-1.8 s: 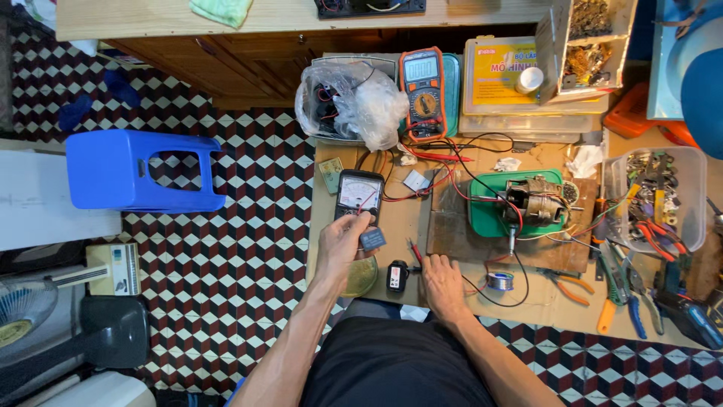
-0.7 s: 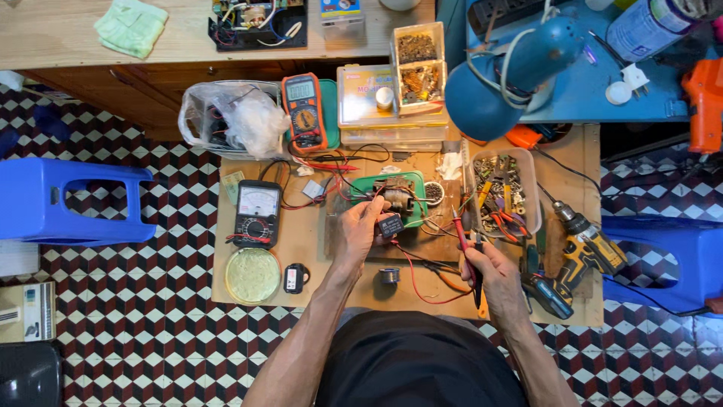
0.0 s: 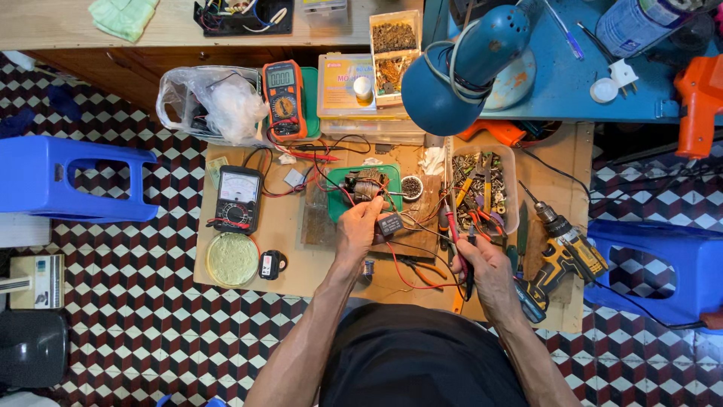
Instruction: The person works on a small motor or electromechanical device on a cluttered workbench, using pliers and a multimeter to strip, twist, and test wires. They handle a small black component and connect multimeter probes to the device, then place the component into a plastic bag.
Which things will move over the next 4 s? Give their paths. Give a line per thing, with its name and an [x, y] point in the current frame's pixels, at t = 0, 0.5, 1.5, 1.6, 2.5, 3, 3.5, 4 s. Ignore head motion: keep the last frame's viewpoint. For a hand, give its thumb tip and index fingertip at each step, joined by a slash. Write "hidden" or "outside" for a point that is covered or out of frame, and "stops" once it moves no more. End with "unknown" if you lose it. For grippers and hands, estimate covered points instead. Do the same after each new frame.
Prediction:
small black capacitor with wire leads: [389, 224] [394, 226] [395, 240] [388, 244] [394, 260] [395, 263] hidden hidden
red multimeter test probe: [456, 237] [452, 232] [441, 243] [437, 239] [415, 247] [405, 257] hidden hidden
thin motor lead wires: [423, 222] [423, 222] [416, 222] [413, 219] [419, 222] [418, 226] [400, 218] [395, 223]
left hand: [377, 198]/[388, 206] [382, 199]/[392, 206] [385, 208]/[395, 207] [388, 208]/[398, 211] [390, 212]/[391, 215] [401, 218]/[394, 211] [397, 235]/[402, 226] [399, 243]/[399, 234]
right hand: [463, 241]/[454, 250] [461, 238]/[448, 241] [447, 241]/[442, 254] [444, 237]/[437, 247] [418, 242]/[410, 246] [409, 245]/[400, 248] [414, 232]/[414, 210] [401, 233]/[394, 221]

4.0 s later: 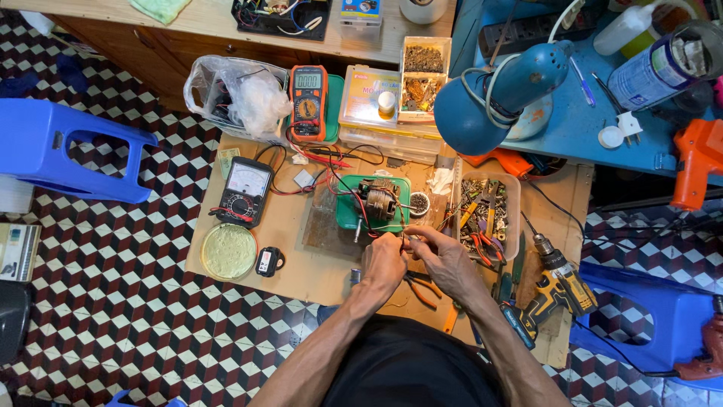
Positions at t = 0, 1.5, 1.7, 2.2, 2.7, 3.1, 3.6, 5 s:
small black capacitor with wire leads: hidden hidden [348, 278] [339, 281] [340, 274] [335, 274] [339, 273] [367, 293]
red multimeter test probe: hidden [374, 274] [368, 272] [362, 278] [364, 267] [359, 263] [364, 265] [412, 297]
thin motor lead wires: [404, 233] [378, 223] [375, 220] [377, 228] [369, 219] [357, 216] [364, 215] [425, 240]
left hand: [406, 253]/[407, 244] [383, 239]/[378, 227] [378, 238]/[375, 225] [376, 247]/[376, 232] [376, 235]/[371, 219] [365, 230]/[360, 216] [373, 231]/[366, 216] [388, 254]/[384, 245]
right hand: [413, 242]/[406, 230] [385, 225]/[375, 219] [382, 225]/[375, 217] [381, 234]/[376, 225] [375, 222]/[367, 213] [363, 218]/[353, 211] [370, 219]/[361, 211] [408, 291]/[404, 286]

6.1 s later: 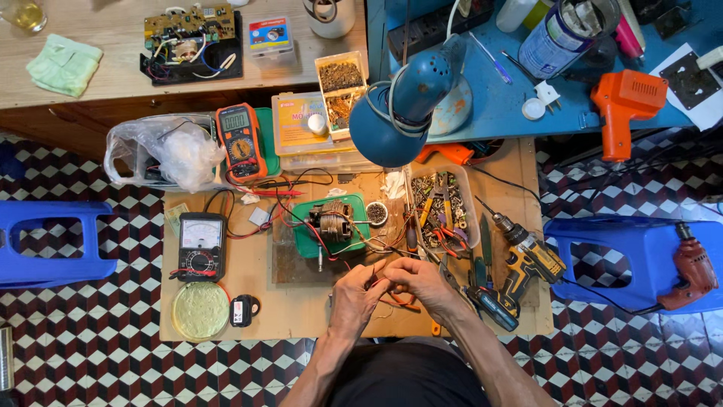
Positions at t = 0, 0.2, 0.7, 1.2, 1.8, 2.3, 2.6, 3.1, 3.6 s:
small black capacitor with wire leads: hidden hidden [344, 297] [356, 279] hidden hidden hidden hidden hidden
red multimeter test probe: [411, 298] [411, 289] [394, 281] stops
thin motor lead wires: [382, 251] [384, 251] [388, 242] [387, 239] [375, 241] [374, 245] [373, 246] [385, 237] [395, 241]
left hand: [388, 280]/[384, 262] [391, 272]/[382, 262] [363, 246]/[366, 248] [366, 231]/[371, 230] [365, 224]/[370, 220] [364, 228]/[370, 225] [370, 229]/[375, 227] [377, 237]/[380, 238] [382, 240]/[384, 239]
right hand: [390, 268]/[386, 274] [389, 265]/[389, 266] [405, 225]/[407, 226] [406, 218]/[408, 221] [382, 246]/[383, 243] [382, 250]/[382, 247] [383, 248]/[382, 245] [388, 237]/[388, 232] [406, 241]/[405, 242]

